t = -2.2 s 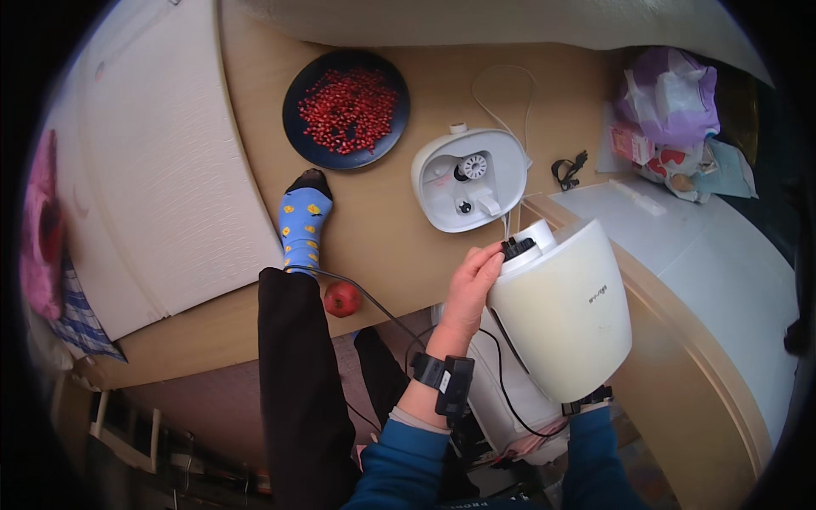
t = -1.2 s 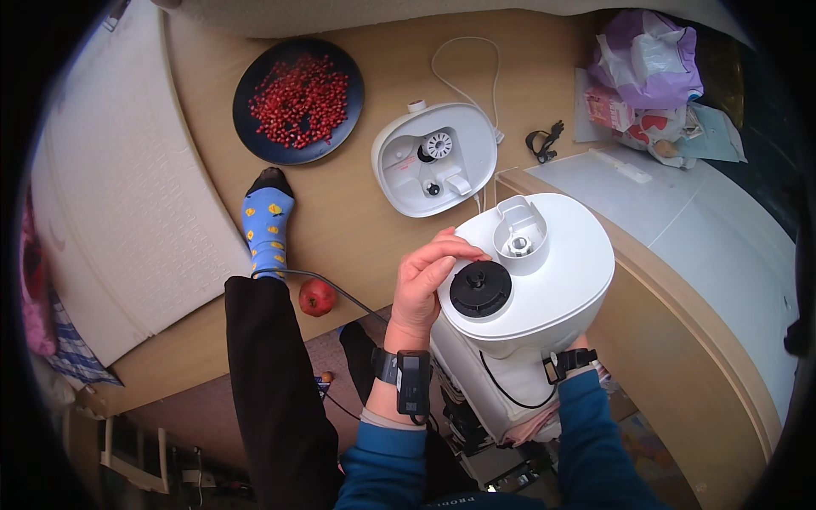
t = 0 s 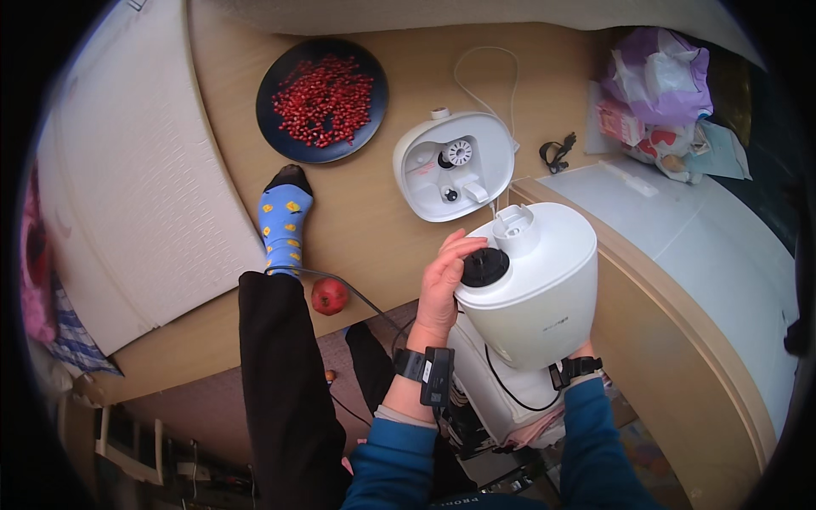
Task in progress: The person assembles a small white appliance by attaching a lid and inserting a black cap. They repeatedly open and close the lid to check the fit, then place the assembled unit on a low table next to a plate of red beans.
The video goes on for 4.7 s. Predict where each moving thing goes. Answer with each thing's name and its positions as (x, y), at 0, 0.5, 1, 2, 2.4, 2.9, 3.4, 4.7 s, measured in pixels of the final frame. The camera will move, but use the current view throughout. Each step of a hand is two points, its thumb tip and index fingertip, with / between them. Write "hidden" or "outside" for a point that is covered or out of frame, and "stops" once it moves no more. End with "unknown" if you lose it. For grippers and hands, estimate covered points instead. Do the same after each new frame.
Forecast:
white humidifier water tank: (532, 288) (530, 279) (534, 274) (519, 281) (520, 281) (515, 260) (511, 232) (510, 203)
left hand: (462, 259)/(482, 247) (477, 255)/(480, 232) (486, 288)/(495, 250) (479, 262)/(472, 227) (457, 229)/(455, 219) (448, 227)/(435, 216) (429, 208)/(422, 199) (424, 183)/(418, 181)

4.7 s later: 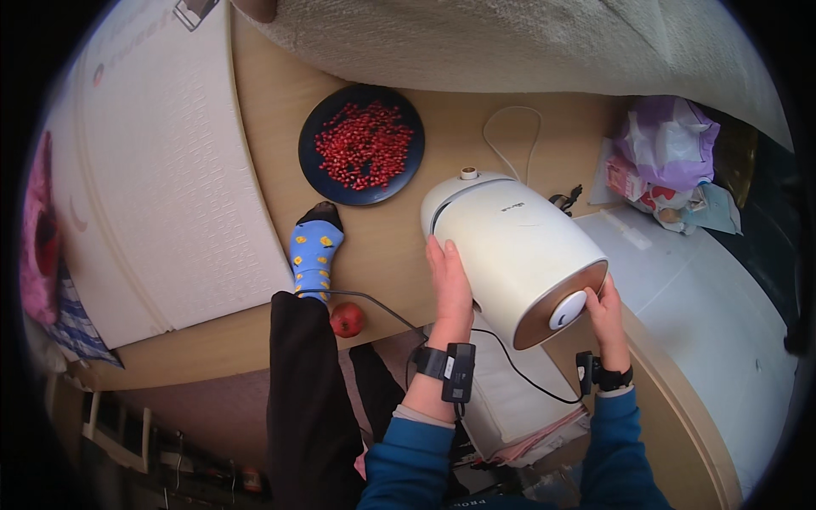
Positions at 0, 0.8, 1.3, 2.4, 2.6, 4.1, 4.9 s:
white humidifier water tank: (520, 261) (559, 284) (562, 313) (543, 315) (541, 310) (542, 269) (563, 271)
left hand: (450, 238)/(441, 230) (516, 266)/(483, 248) (500, 277)/(497, 255) (499, 286)/(497, 265) (483, 276)/(482, 260) (488, 259)/(454, 251) (554, 272)/(489, 248)
right hand: (583, 289)/(587, 269) (625, 311)/(611, 300) (616, 329)/(594, 310) (604, 325)/(582, 308) (606, 319)/(582, 305) (615, 292)/(606, 277) (620, 294)/(610, 283)

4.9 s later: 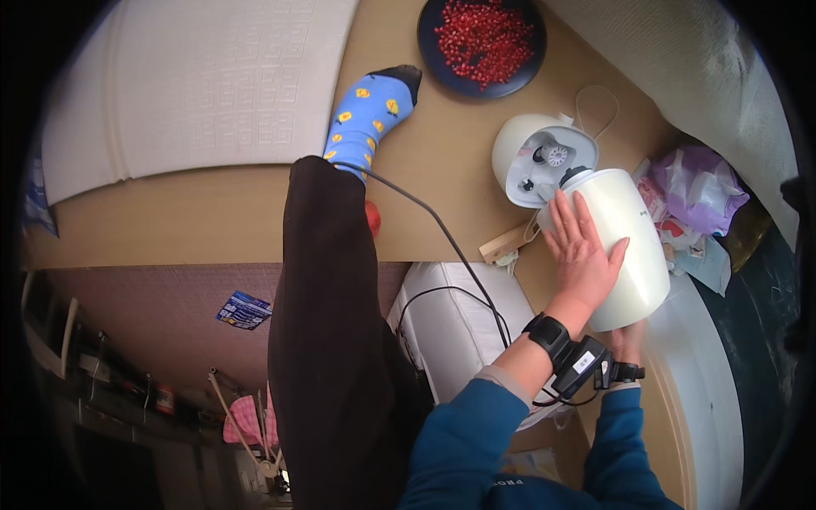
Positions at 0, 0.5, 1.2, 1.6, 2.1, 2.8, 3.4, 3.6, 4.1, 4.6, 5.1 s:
white humidifier water tank: (607, 249) (599, 233) (606, 233) (592, 223) (594, 215) (586, 218) (581, 225) (578, 231) (567, 255) stops
left hand: (620, 241)/(572, 193) (597, 222)/(547, 188) (610, 221)/(552, 188) (590, 210)/(536, 177) (601, 190)/(543, 161) (575, 203)/(530, 168) (544, 178)/(513, 160) (542, 185)/(516, 166) (529, 205)/(509, 193) stops
right hand: (638, 292)/(627, 280) (648, 286)/(640, 273) (652, 289)/(649, 273) (634, 284)/(631, 269) (639, 274)/(637, 260) (627, 280)/(623, 265) (620, 280)/(619, 261) (616, 284)/(613, 269) (590, 310)/(593, 295) (594, 302)/(589, 289) (596, 304)/(594, 289)

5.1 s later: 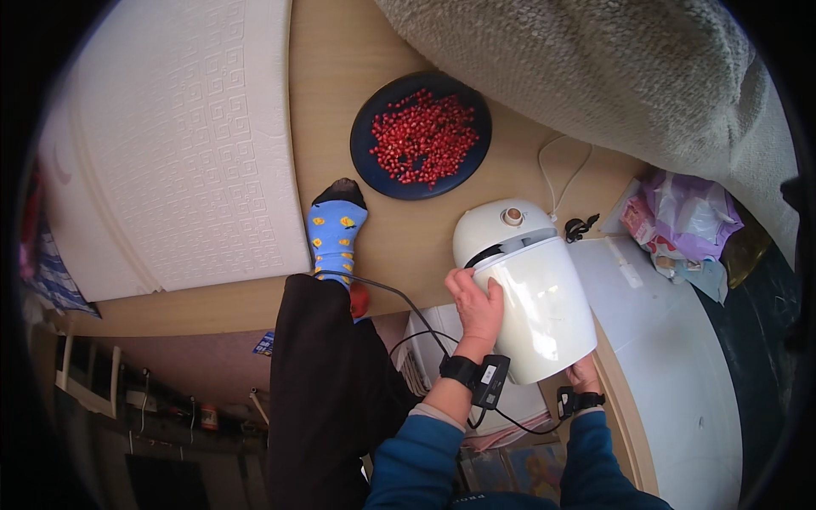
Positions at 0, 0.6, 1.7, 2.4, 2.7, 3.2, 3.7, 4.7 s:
white humidifier water tank: (534, 309) (537, 309) (540, 322) (520, 345) (530, 350) (523, 357) (524, 354) (483, 343)
left hand: (489, 281)/(471, 272) (498, 281)/(472, 274) (495, 279)/(472, 286) (500, 344)/(502, 303) (504, 371)/(512, 317) (496, 371)/(509, 340) (497, 366)/(510, 331) (449, 335)/(453, 308)
right hand: (566, 343)/(569, 325) (572, 338)/(570, 323) (585, 344)/(573, 328) (565, 363)/(552, 342) (563, 366)/(551, 346) (562, 375)/(551, 356) (559, 367)/(548, 353) (510, 237)/(520, 217)

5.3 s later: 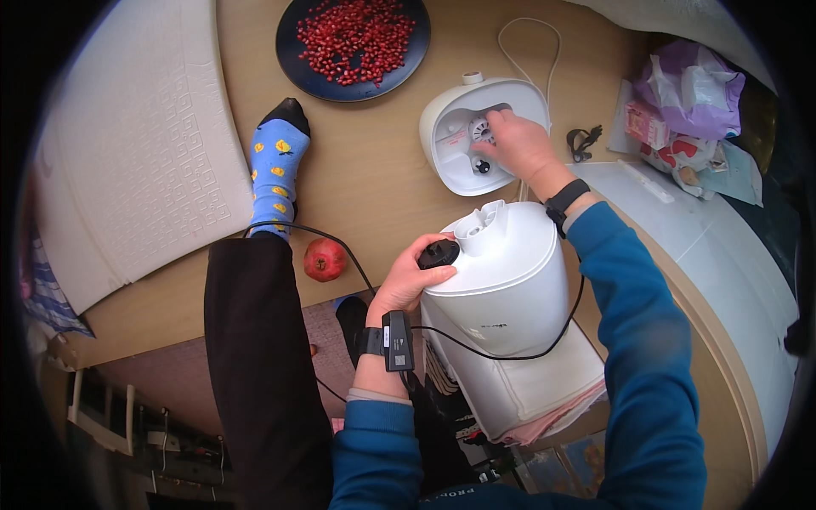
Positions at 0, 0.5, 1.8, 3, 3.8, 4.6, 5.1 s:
white humidifier water tank: (497, 278) (498, 277) (565, 203) (548, 174) (567, 166) (619, 161) (634, 165)
white humidifier base: (482, 135) (482, 135) (482, 135) (482, 135) (477, 109) (540, 112) (546, 113)
left hand: (454, 271)/(451, 241) (454, 271)/(451, 240) (453, 162)/(462, 167) (461, 148)/(438, 157) (470, 131)/(451, 134) (570, 121)/(525, 125) (451, 126)/(425, 133)
right hand: (480, 142)/(493, 124) (482, 142)/(489, 119) (648, 251)/(650, 229) (635, 212)/(623, 199) (635, 217)/(625, 200) (666, 203)/(654, 198) (643, 242)/(673, 224)

